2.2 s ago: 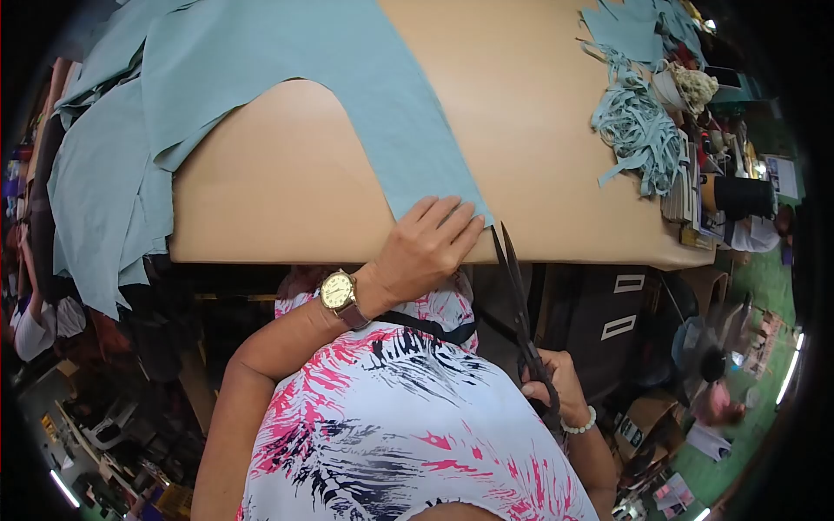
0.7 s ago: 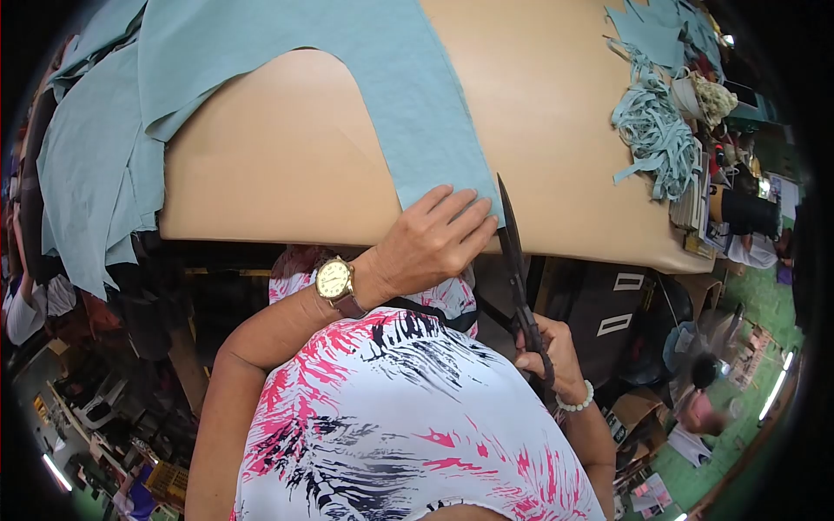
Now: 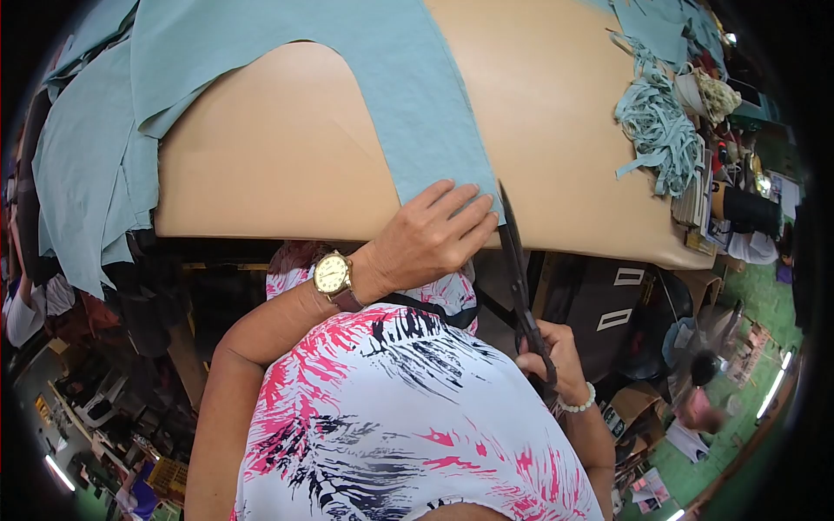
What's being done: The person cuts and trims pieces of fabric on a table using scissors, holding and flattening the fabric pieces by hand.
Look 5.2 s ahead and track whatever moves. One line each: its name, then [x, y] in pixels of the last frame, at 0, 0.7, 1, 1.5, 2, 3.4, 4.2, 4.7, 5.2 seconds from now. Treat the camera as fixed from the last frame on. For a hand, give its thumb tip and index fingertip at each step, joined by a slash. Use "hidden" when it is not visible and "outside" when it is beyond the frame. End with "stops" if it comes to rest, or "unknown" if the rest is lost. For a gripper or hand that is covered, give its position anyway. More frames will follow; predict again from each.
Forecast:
large black scissors: [520, 293] [510, 259] [510, 264] [512, 272] [508, 254] [510, 262] [503, 230] [504, 248] [505, 244]
teal fabric panel: [319, 23] [305, 28] [308, 32] [313, 33] [307, 31] [331, 21] [313, 36] [312, 40] [307, 43]
left hand: [469, 236]/[489, 216] [472, 247]/[486, 228] [473, 249]/[486, 232] [472, 251]/[483, 232] [470, 259]/[484, 243] [459, 247]/[487, 208] [461, 270]/[488, 234] [463, 268]/[482, 235] [465, 272]/[479, 240]
right hand: [510, 361]/[527, 354] [503, 339]/[518, 326] [506, 341]/[517, 329] [500, 341]/[520, 340] [500, 328]/[517, 321] [514, 338]/[516, 341] [497, 308]/[501, 300] [504, 333]/[507, 320] [505, 331]/[503, 318]

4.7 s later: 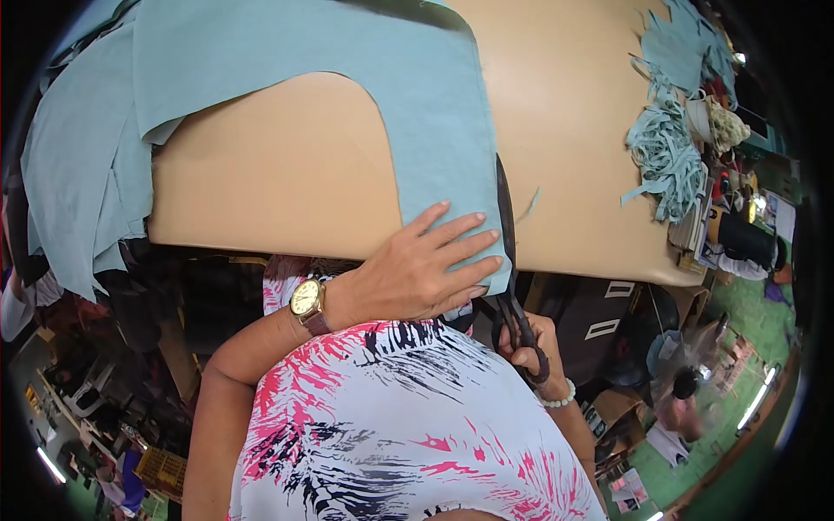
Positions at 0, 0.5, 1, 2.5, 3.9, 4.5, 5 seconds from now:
large black scissors: [509, 274] [511, 270] [506, 270] [501, 258] [495, 233] [495, 236] [490, 205]
teal fabric panel: [326, 42] [321, 45] [326, 46] [330, 53] [301, 35] [311, 22] [302, 30]
left hand: [469, 294]/[492, 263] [472, 298]/[488, 269] [471, 302]/[486, 274] [457, 308]/[478, 285] [422, 71]/[428, 43] [459, 62]/outside [445, 109]/outside
right hand: [505, 357]/[507, 342] [507, 357]/[503, 339] [507, 352]/[501, 342] [493, 322]/[499, 329] [487, 296]/[494, 315] [491, 294]/[494, 310] [493, 270]/[494, 287]

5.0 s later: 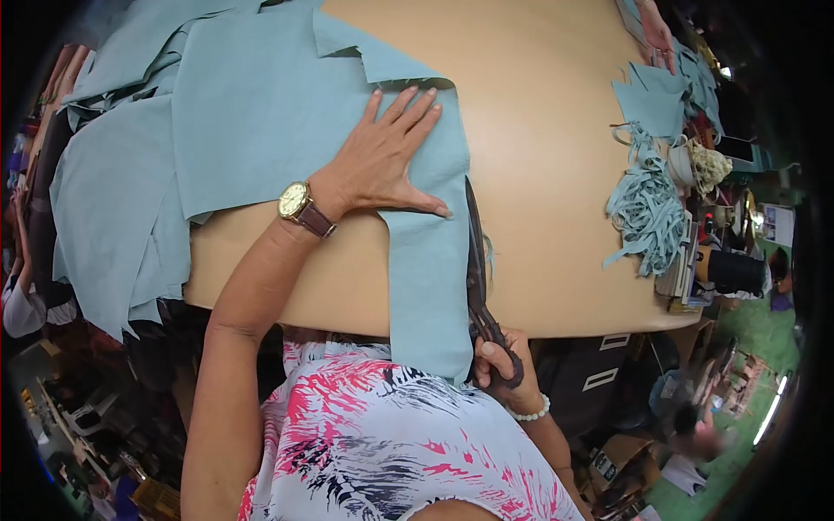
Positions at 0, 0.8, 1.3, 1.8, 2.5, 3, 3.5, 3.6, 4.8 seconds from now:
teal fabric panel: [319, 137] [322, 142] [324, 145] [334, 163] [325, 174] [328, 176] [331, 177] [331, 175] [327, 158]
right hand: [479, 343]/[481, 356] [481, 338]/[478, 351] [469, 347]/[475, 359] [480, 358]/[478, 370] [487, 346]/[472, 357] [487, 344]/[470, 355] [478, 347]/[470, 364] [478, 348]/[471, 366] [461, 338]/[462, 359]

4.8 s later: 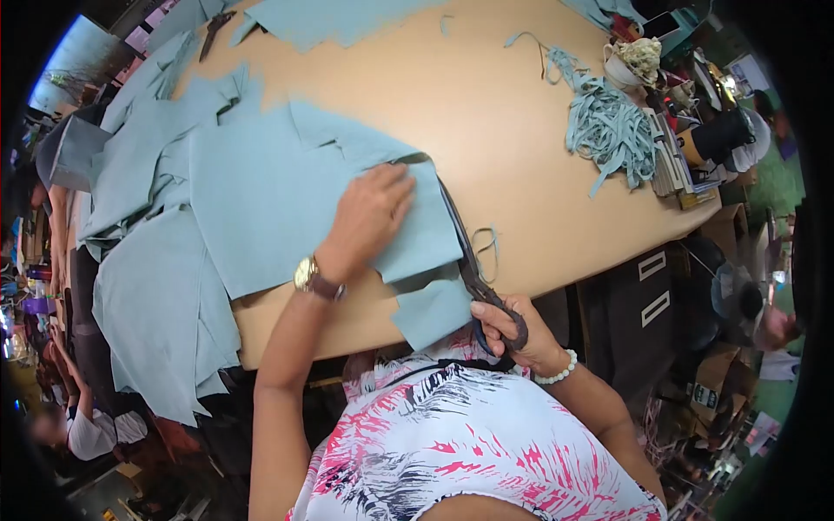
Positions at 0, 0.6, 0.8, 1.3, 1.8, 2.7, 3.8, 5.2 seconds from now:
large black scissors: [470, 271] [469, 258] [463, 254] [456, 239] [455, 234] [445, 220] [444, 210] [432, 171]
teal fabric panel: [313, 208] [309, 190] [309, 191] [307, 192] [306, 194] [309, 186] [313, 184] hidden
left hand: [409, 200]/[411, 181] [424, 211]/[384, 130] unknown
right hand: [473, 305]/[484, 324] [473, 295]/[484, 316] [469, 289]/[483, 314] [468, 274]/[479, 300] [467, 264]/[475, 289] [462, 251]/[474, 274] [451, 236]/[470, 260] [434, 190]/[452, 217]

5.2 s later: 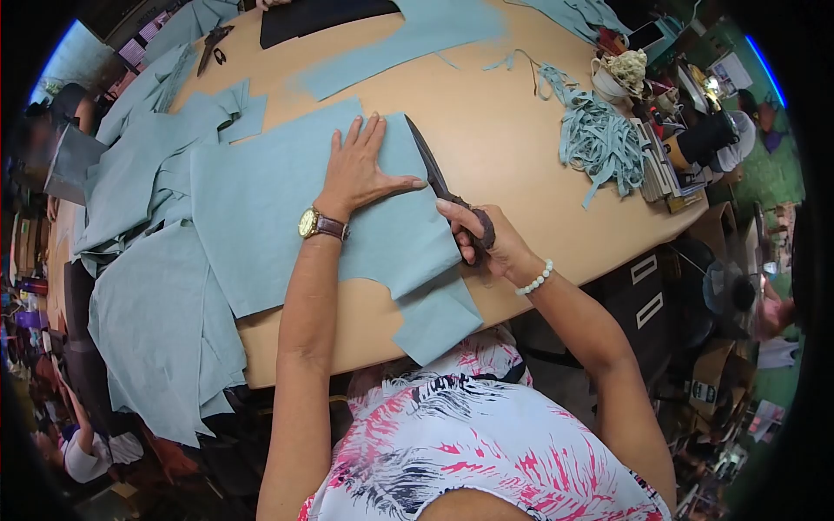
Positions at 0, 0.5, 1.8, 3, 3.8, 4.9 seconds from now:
large black scissors: [439, 188] [435, 179] [462, 122] stops
teal fabric panel: hidden [320, 199] [313, 204] [338, 241] [321, 214] [328, 203]
right hand: [441, 206]/[458, 232] [436, 196]/[458, 220] [468, 208]/[455, 194] [382, 156]/[390, 148] [419, 191]/[420, 155] [404, 220]/[413, 170]

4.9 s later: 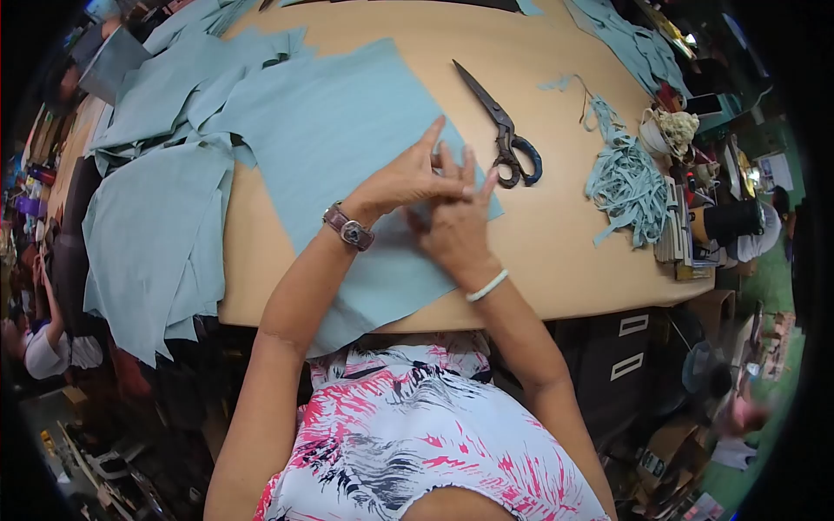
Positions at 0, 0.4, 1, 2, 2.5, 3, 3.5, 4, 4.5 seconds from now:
large black scissors: [502, 125] [505, 131] [532, 321] [513, 308] [515, 311] [518, 311] [509, 299] [510, 307] [502, 291]
teal fabric panel: [349, 163] [350, 190] [362, 196] [372, 204] [371, 209] [374, 213] [374, 222] [374, 224] [373, 230]
left hand: [469, 191]/[448, 132] [436, 224]/[432, 174] [466, 250]/[473, 236] [479, 268]/[486, 254] [481, 266]/[487, 251] [478, 262]/[486, 249] [482, 275]/[489, 262] [481, 276]/[488, 264] [482, 287]/[491, 272]
right hand: [418, 201]/[441, 155] [512, 175]/[518, 159] [529, 363]/[543, 365] [510, 359]/[523, 358] [511, 359]/[525, 361] [519, 361]/[532, 366] [512, 346]/[524, 352] [510, 350]/[523, 358] [506, 331]/[515, 340]

